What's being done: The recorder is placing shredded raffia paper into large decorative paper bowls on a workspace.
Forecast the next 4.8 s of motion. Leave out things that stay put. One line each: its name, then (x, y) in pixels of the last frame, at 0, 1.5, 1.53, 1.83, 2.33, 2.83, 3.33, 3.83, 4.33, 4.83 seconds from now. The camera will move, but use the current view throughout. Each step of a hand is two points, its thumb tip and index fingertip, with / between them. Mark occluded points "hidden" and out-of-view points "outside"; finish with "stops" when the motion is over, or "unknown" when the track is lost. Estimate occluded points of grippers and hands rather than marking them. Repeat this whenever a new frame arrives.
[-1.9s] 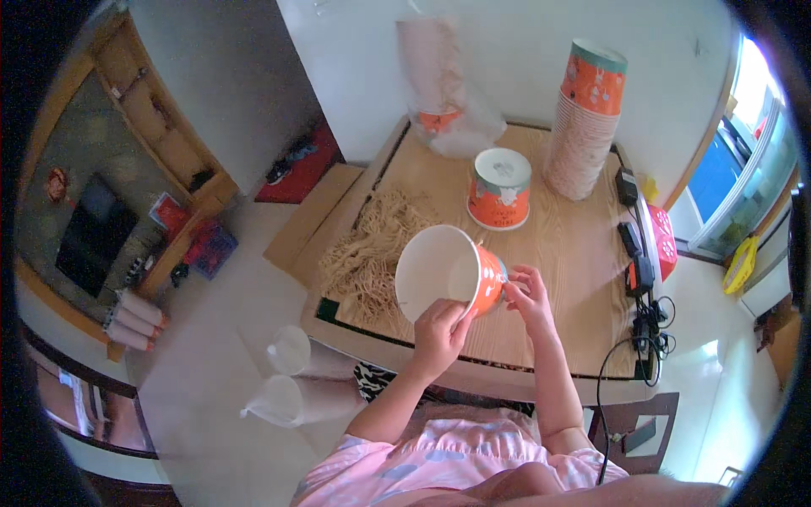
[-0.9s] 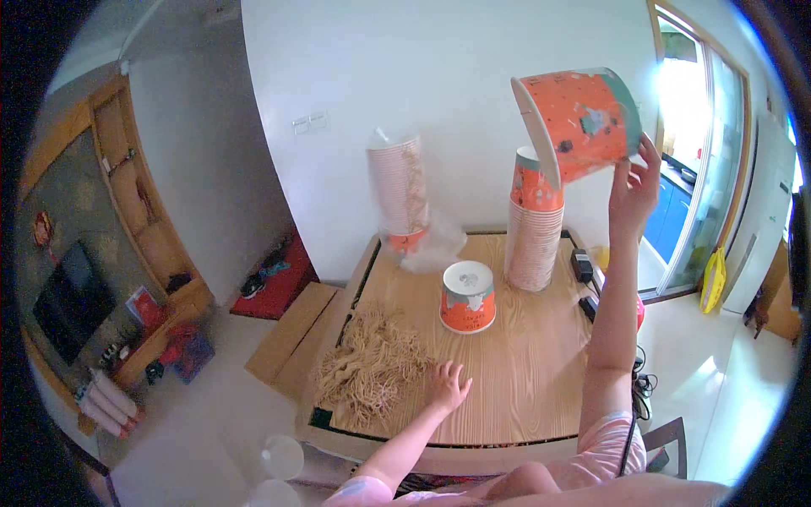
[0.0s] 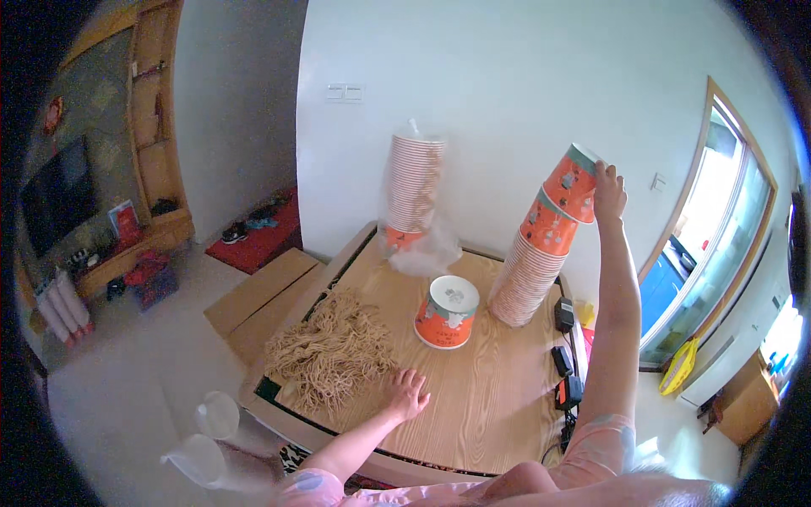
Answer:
orange and green paper tub: (575, 184) (553, 212) (552, 212) stops
left hand: (429, 395)/(422, 378) (431, 394)/(424, 379) (431, 395)/(425, 379) (430, 394)/(424, 379) (430, 394)/(425, 378) (431, 393)/(426, 377) (430, 394)/(425, 378) (429, 393)/(424, 378) (436, 379)/(429, 362) (441, 373)/(437, 357)
right hand: (601, 183)/(600, 163) (573, 203)/(569, 186) (572, 204)/(568, 187) (570, 207)/(566, 189) (567, 213)/(564, 191) (565, 212)/(566, 193) (565, 214)/(561, 197) (560, 219)/(561, 199) (468, 336)/(473, 328) (456, 312)/(459, 303)

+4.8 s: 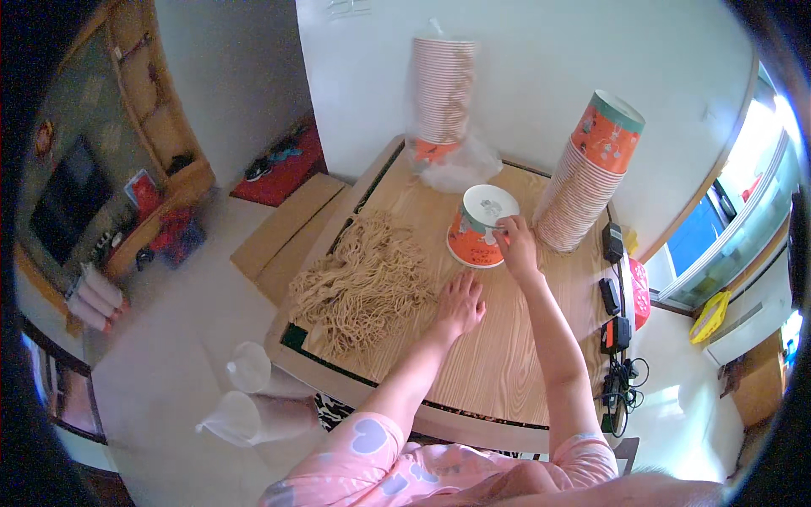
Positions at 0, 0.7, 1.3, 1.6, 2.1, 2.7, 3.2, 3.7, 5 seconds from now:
orange and green paper tub: (483, 227) (482, 229) (485, 230) (485, 232) (493, 236) (491, 234) (490, 230) (553, 187) (485, 364)
left hand: (481, 303)/(476, 284) (482, 304)/(476, 284) (483, 304)/(476, 285) (482, 304)/(476, 285) (483, 305)/(479, 288) (481, 303)/(477, 289) (481, 304)/(477, 288) (480, 304)/(478, 286) (435, 347)/(440, 339)
right hand: (498, 234)/(500, 224) (496, 231)/(498, 227) (496, 234)/(498, 231) (497, 235)/(499, 233) (506, 226)/(507, 222) (501, 234)/(502, 230) (504, 229)/(506, 225) (604, 227)/(602, 226) (515, 385)/(523, 372)

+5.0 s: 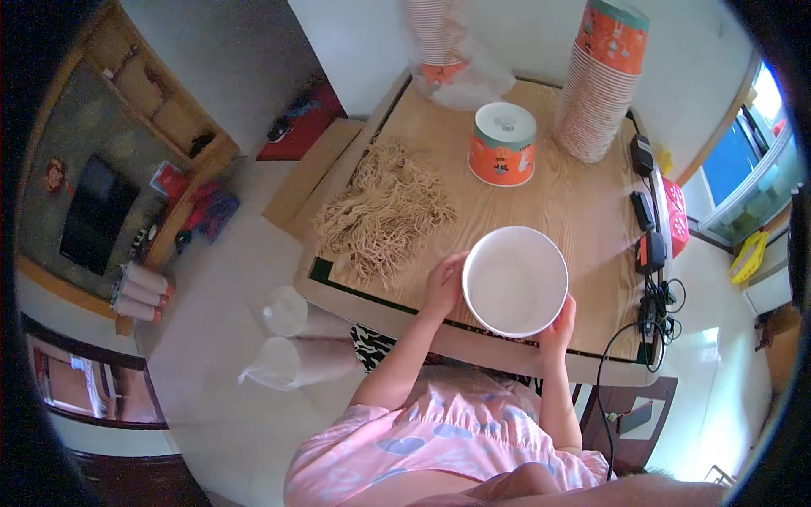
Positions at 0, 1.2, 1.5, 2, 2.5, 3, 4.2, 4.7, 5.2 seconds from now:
strand of tan paper twine: hidden (376, 186) (333, 192) (480, 321) (497, 332) (503, 339) (501, 339) (510, 337) (516, 273)
left hand: (460, 263)/(465, 255) (363, 163)/(363, 168) (234, 68)/(235, 74) (476, 333)/(483, 319) (489, 344)/(492, 323) (493, 344)/(499, 334) (496, 344)/(498, 338) (498, 344)/(502, 336) (511, 277)/(507, 275)
right hand: (546, 304)/(555, 290) (549, 305)/(552, 298) (551, 305)/(554, 298) (578, 339)/(579, 334) (504, 349)/(504, 338) (507, 341)/(509, 341) (507, 350)/(512, 337) (512, 340)/(523, 343) (549, 261)/(548, 242)

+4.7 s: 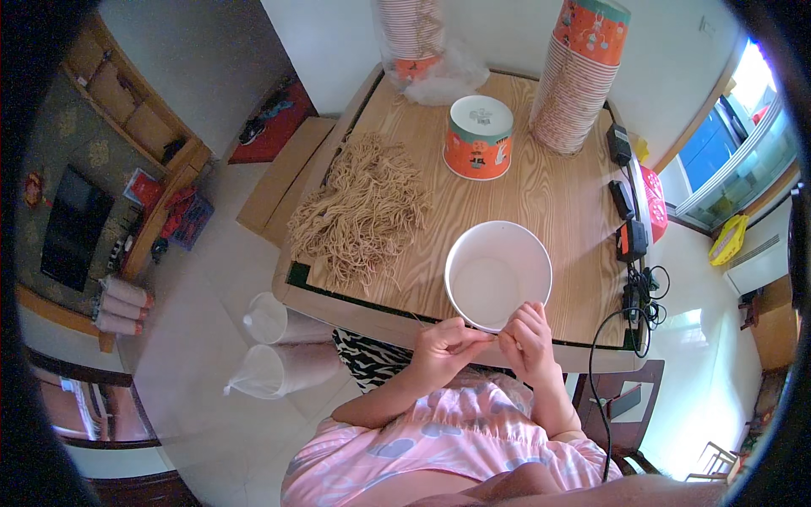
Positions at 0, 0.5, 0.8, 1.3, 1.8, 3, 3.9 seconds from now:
orange and green paper tub: (498, 275) (492, 285) (473, 304) (472, 305) stops
strand of tan paper twine: (495, 335) (497, 269) (481, 257) (487, 260) (486, 265) stops
left hand: (484, 342)/(487, 334) (493, 273)/(489, 271) (484, 262)/(480, 260) (489, 267)/(488, 263) (485, 269)/(486, 265) (484, 265)/(483, 263) (483, 265)/(479, 263)
right hand: (498, 337)/(509, 340) (530, 255)/(527, 235) (521, 289)/(518, 262) (515, 293)/(515, 269) (512, 296)/(512, 271) (510, 295)/(510, 273) (507, 296)/(508, 278)

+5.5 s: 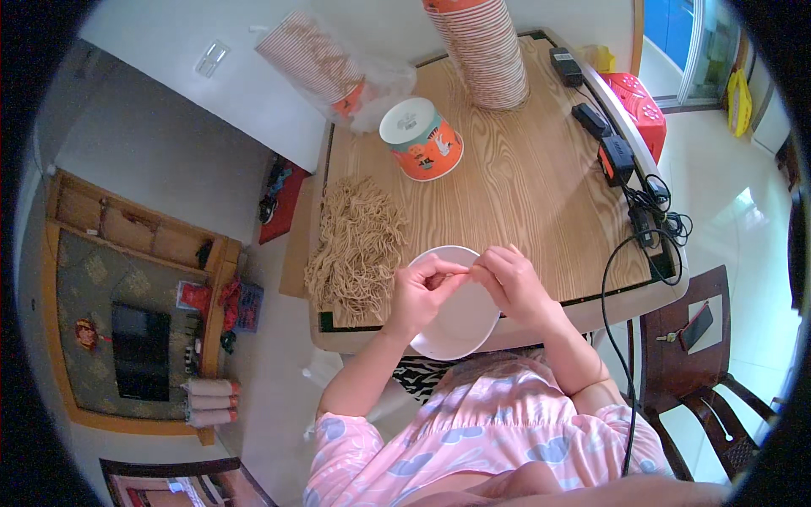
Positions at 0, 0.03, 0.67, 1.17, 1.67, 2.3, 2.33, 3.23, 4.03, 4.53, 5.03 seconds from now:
strand of tan paper twine: (470, 270) (470, 270) (459, 253) (457, 253) (458, 254) (458, 254) (458, 254) (458, 244) (464, 235) stops
left hand: (462, 275)/(463, 273) (463, 276)/(464, 273) (456, 261)/(452, 261) (454, 261)/(449, 261) (455, 262)/(450, 262) (454, 260)/(449, 261) (454, 260)/(448, 261) (455, 256)/(450, 257) (458, 241)/(454, 236) (465, 242)/(459, 243) (465, 238)/(461, 242)
right hand: (477, 273)/(479, 271) (477, 272)/(479, 271) (488, 257)/(486, 245) (488, 257)/(484, 247) (487, 259)/(483, 248) (486, 260)/(483, 251) (487, 260)/(482, 251) (461, 242)/(459, 248) (468, 217)/(469, 222) (475, 219)/(471, 217) (499, 195)/(499, 200)

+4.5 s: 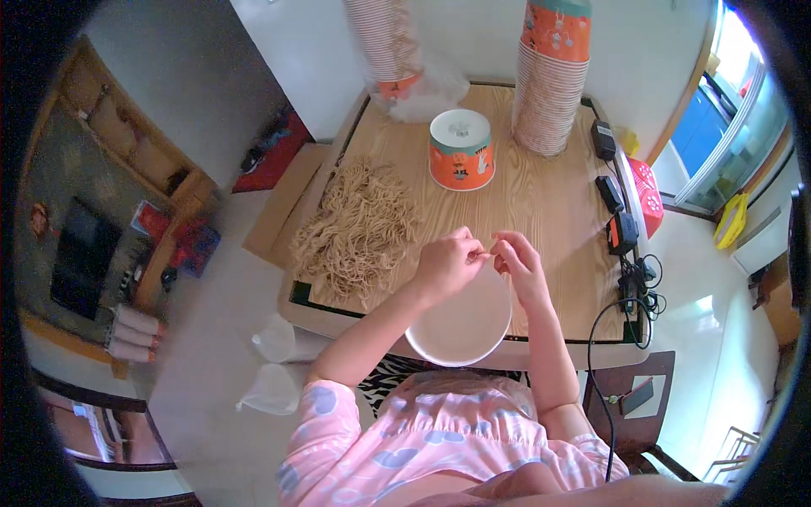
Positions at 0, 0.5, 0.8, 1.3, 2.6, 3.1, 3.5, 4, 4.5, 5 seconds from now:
orange and green paper tub: (459, 311) (463, 310) (465, 309) (465, 309) (483, 324) (483, 327) (484, 320) stops
right hand: (502, 241)/(496, 238) (531, 228)/(529, 232) (499, 252)/(496, 236) (501, 240)/(507, 251) (489, 239)/(491, 247) (486, 236)/(488, 242) (488, 233)/(492, 238) (496, 226)/(497, 227) (492, 245)/(489, 238) (492, 246)/(496, 245)

